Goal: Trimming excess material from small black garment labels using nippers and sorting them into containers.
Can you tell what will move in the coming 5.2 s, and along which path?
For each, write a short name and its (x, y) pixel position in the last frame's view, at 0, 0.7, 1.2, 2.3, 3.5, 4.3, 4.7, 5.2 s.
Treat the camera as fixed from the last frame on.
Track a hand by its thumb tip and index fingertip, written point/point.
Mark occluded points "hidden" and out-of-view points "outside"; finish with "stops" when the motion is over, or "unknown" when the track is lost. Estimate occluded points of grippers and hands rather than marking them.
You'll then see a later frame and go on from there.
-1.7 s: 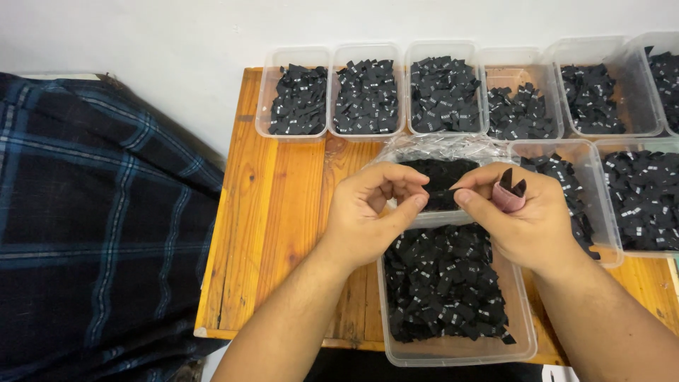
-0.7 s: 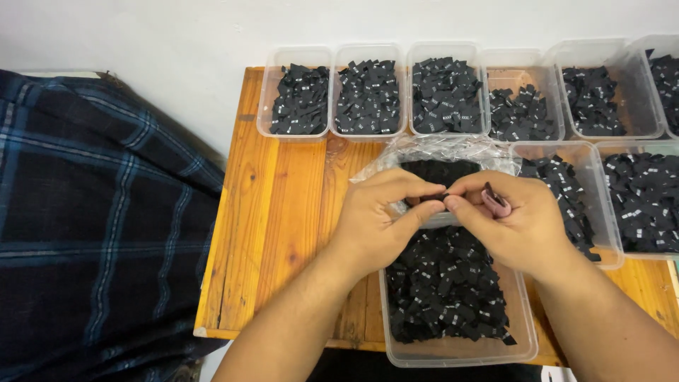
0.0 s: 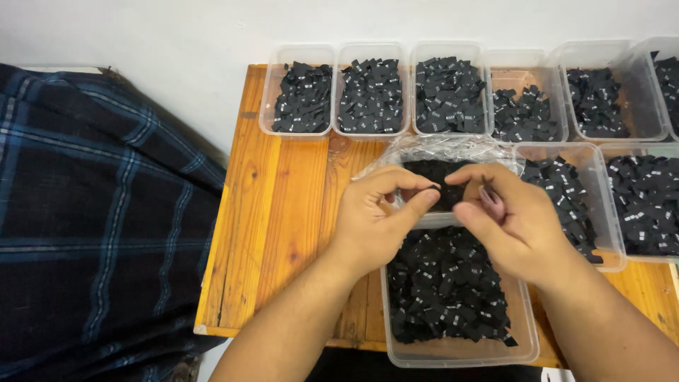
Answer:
pink thread nippers: (491, 202) (452, 202) (451, 203) (482, 210) (497, 208) (445, 214) stops
small black garment label: (439, 191) (434, 192) (433, 194) (437, 195) (448, 198) (410, 200) (415, 207) (417, 205)
left hand: (435, 192)/(433, 189) (431, 194)/(431, 193) (431, 195)/(430, 194) (433, 196)/(436, 188) (442, 208)/(447, 196) (419, 202)/(424, 207) (423, 206)/(428, 210) (425, 205)/(428, 208)
right hand: (464, 203)/(451, 184) (451, 212)/(445, 213) (451, 213)/(444, 211) (452, 212)/(451, 196) (457, 203)/(457, 204) (444, 224)/(437, 221) (444, 224)/(439, 222) (445, 223)/(439, 213)

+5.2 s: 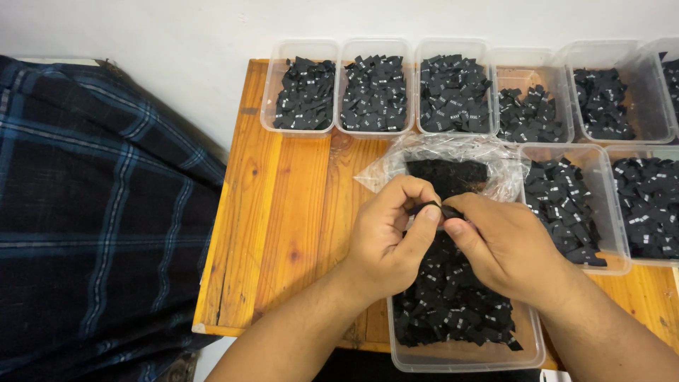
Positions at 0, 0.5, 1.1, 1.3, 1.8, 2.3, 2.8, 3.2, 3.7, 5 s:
pink thread nippers: (453, 213) (454, 211) (455, 210) (455, 209) (480, 197) (501, 209) (596, 178) (555, 190) (446, 267) (489, 240)
small black garment label: (424, 206) (429, 204) (434, 204) (433, 203) (423, 174) (454, 202) hidden hidden hidden hidden
left hand: (433, 206)/(435, 210) (434, 205)/(437, 208) (435, 208)/(438, 208) (435, 207)/(437, 208) (421, 187)/(426, 169) (446, 211)/(445, 174) (455, 208)/(459, 195) (446, 200)/(448, 193) (419, 182)/(426, 174) (442, 257)/(461, 233)
right hand: (451, 224)/(444, 214) (452, 223)/(446, 213) (455, 221)/(448, 217) (457, 220)/(450, 214) (465, 208)/(474, 175) (462, 207)/(461, 197) (567, 193)/(589, 202) (521, 201)/(521, 201) (445, 265)/(417, 249) (455, 258)/(452, 256)

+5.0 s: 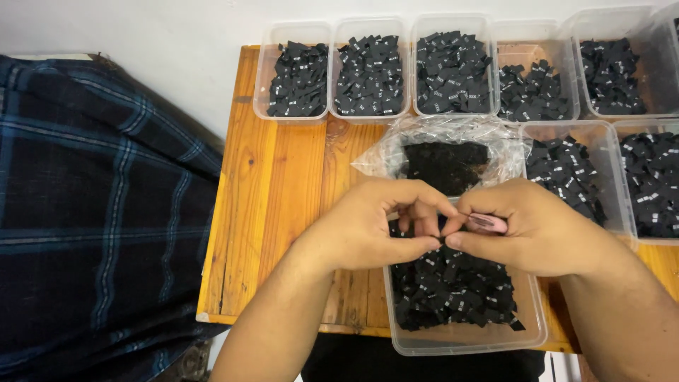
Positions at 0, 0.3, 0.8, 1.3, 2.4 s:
pink thread nippers: (487, 223) (487, 224) (496, 212) (497, 209) (506, 199)
small black garment label: (441, 240) (442, 237) (439, 223) (441, 217) (447, 196)
left hand: (438, 241)/(455, 216) (435, 237)/(452, 213) (440, 230)/(449, 207) (440, 230)/(452, 204) (447, 205)/(445, 199)
right hand: (453, 242)/(450, 240) (452, 242)/(450, 241) (450, 228)/(450, 229) (452, 223)/(455, 227) (457, 203)/(458, 199)

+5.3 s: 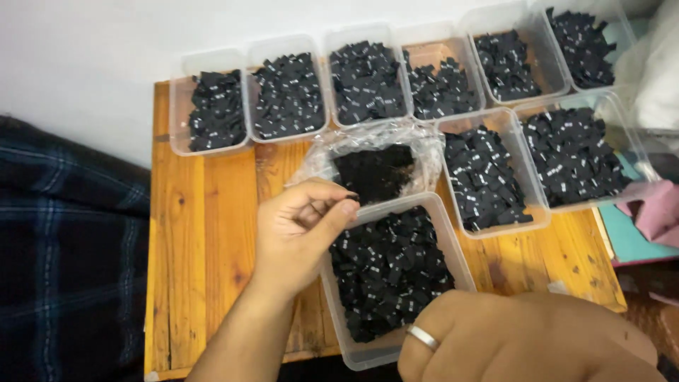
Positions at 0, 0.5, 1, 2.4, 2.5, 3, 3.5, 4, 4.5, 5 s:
small black garment label: (353, 198) (362, 197) (361, 202) (361, 207) (362, 207) (362, 209) stops
left hand: (350, 207)/(349, 198) (357, 204)/(357, 195) (359, 210)/(357, 198) (354, 209)/(356, 209) (354, 209)/(356, 209) (356, 211)/(358, 211) stops

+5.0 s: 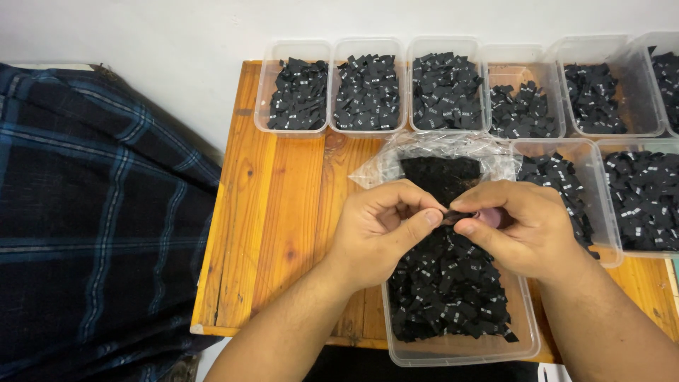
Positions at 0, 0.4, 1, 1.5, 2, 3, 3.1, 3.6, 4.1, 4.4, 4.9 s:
small black garment label: (446, 213) (449, 213) (448, 211) (446, 208) (445, 207) (446, 208) (446, 208) (437, 200) (442, 202) stops
left hand: (436, 214)/(440, 214) (440, 219)/(442, 210) (442, 216)/(441, 212) (439, 213)/(439, 213) (438, 210)/(438, 210) (438, 211)/(438, 211) (438, 212)/(438, 211) (431, 202)/(432, 202) (434, 205)/(436, 204) stops

